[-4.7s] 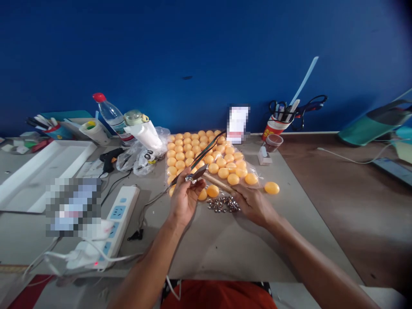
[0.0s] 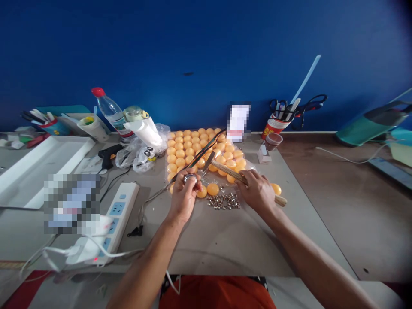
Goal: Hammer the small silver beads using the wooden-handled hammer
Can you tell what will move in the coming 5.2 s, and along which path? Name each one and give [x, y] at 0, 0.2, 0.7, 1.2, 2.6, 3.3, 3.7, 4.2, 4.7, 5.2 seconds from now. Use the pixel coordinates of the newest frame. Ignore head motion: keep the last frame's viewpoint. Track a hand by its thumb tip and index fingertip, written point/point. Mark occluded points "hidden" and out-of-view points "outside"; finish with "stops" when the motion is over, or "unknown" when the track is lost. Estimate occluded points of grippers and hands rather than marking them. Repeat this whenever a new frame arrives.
wooden-handled hammer: [232, 173] [230, 173] [224, 180] stops
ball covered in silver studs: [191, 179] [195, 182] [203, 187] [208, 187] [237, 226] [243, 228] [245, 231] [198, 182] [198, 183] [210, 187]
left hand: [197, 176]/[193, 173] [203, 180]/[200, 176] [209, 189]/[211, 182] [213, 195]/[222, 188] [239, 240]/[260, 229] [242, 242]/[265, 224] [245, 246]/[266, 236] [207, 182]/[203, 172] [206, 182]/[203, 175] [216, 194]/[216, 176]
right hand: [239, 180]/[240, 176] [238, 181]/[237, 177] [232, 185]/[229, 184] [225, 198]/[221, 198] [239, 178]/[234, 179] [245, 172]/[241, 174] [244, 173]/[240, 174] [224, 188]/[221, 190] [235, 186]/[234, 186] [233, 185]/[235, 189]

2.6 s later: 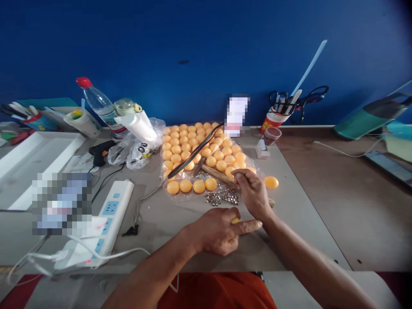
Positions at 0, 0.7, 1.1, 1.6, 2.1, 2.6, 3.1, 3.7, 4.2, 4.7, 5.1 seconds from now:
ball covered in silver studs: [235, 222] [240, 224] [243, 227] [194, 180] [195, 181] [207, 184] [213, 186] [215, 187] stops
left hand: [237, 237]/[258, 226] [240, 238]/[262, 220] [243, 242]/[264, 232] [204, 179]/[199, 169] [203, 179]/[200, 172] [213, 192]/[213, 173] [220, 192]/[216, 177] [223, 195]/[219, 179] stops
right hand: [237, 174]/[231, 175] [243, 168]/[239, 170] [242, 169]/[237, 171] [222, 185]/[218, 187] [233, 183]/[231, 183] [231, 182]/[232, 185] [227, 191]/[226, 190] [223, 193]/[222, 195] stops

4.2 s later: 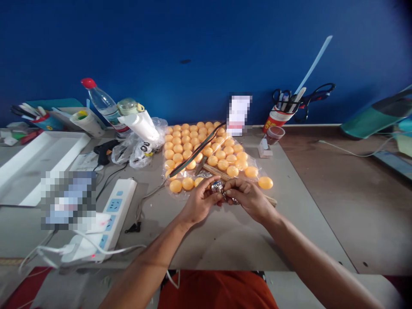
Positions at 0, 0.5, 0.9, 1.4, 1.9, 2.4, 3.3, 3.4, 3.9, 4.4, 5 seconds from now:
wooden-handled hammer: [223, 175] [223, 175] [223, 175] [223, 175] [223, 175] [223, 175] [224, 176] [224, 176] [231, 164] [222, 171] [220, 175]
ball covered in silver studs: [217, 186] [218, 187] [218, 187] [219, 189] [216, 185] [207, 182] [206, 181] [205, 182] [202, 176] [189, 171] [188, 173]
left hand: [225, 195]/[221, 178] [227, 195]/[223, 179] [227, 195]/[223, 179] [228, 197]/[225, 180] [222, 191]/[220, 175] [213, 184]/[211, 174] [212, 182]/[210, 175] [211, 182]/[210, 174] [210, 181]/[203, 166] [200, 174]/[190, 166] [201, 174]/[189, 166]
right hand: [224, 192]/[225, 193] [223, 193]/[227, 192] [224, 193]/[226, 193] [224, 193]/[228, 192] [233, 182]/[235, 182] [236, 182]/[233, 180] [235, 183]/[233, 180] [234, 184]/[233, 179] [240, 179]/[239, 181] [236, 184]/[237, 187] [234, 186]/[236, 190]

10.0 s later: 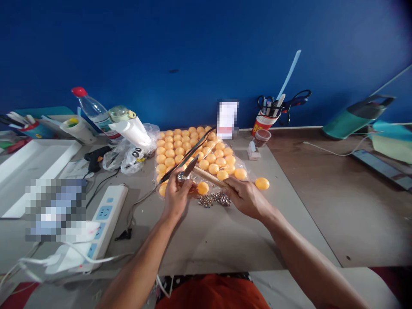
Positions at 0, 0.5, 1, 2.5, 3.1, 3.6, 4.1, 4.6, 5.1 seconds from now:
wooden-handled hammer: [211, 178] [211, 178] [211, 179] [208, 180] [206, 184] [211, 178] [208, 179] [208, 178] [209, 176]
left hand: [192, 179]/[185, 171] [193, 178]/[186, 173] [193, 179]/[186, 173] [195, 182]/[191, 179] [194, 181]/[186, 172] [193, 181]/[188, 177] [189, 178]/[182, 168] stops

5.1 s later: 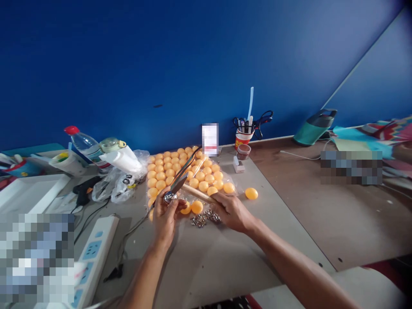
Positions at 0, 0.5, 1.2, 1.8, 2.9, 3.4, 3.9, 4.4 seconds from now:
wooden-handled hammer: [199, 194] [199, 194] [199, 194] [199, 193] [199, 193] [213, 183] [210, 189] [207, 196]
ball covered in silver studs: [169, 197] [169, 198] [172, 197] [173, 198] [172, 199] [177, 201] [181, 207] [182, 209]
left hand: [179, 198]/[170, 190] [177, 198]/[169, 188] [180, 200]/[172, 189] [181, 200]/[172, 189] [181, 200]/[172, 189] [172, 198]/[177, 194] [181, 200]/[181, 202] [181, 201]/[183, 202]
right hand: [213, 205]/[216, 210] [213, 205]/[217, 210] [212, 204]/[217, 209] [213, 204]/[219, 209] [215, 204]/[218, 209] [223, 191]/[219, 187] [219, 195]/[216, 189] [214, 200]/[211, 195]

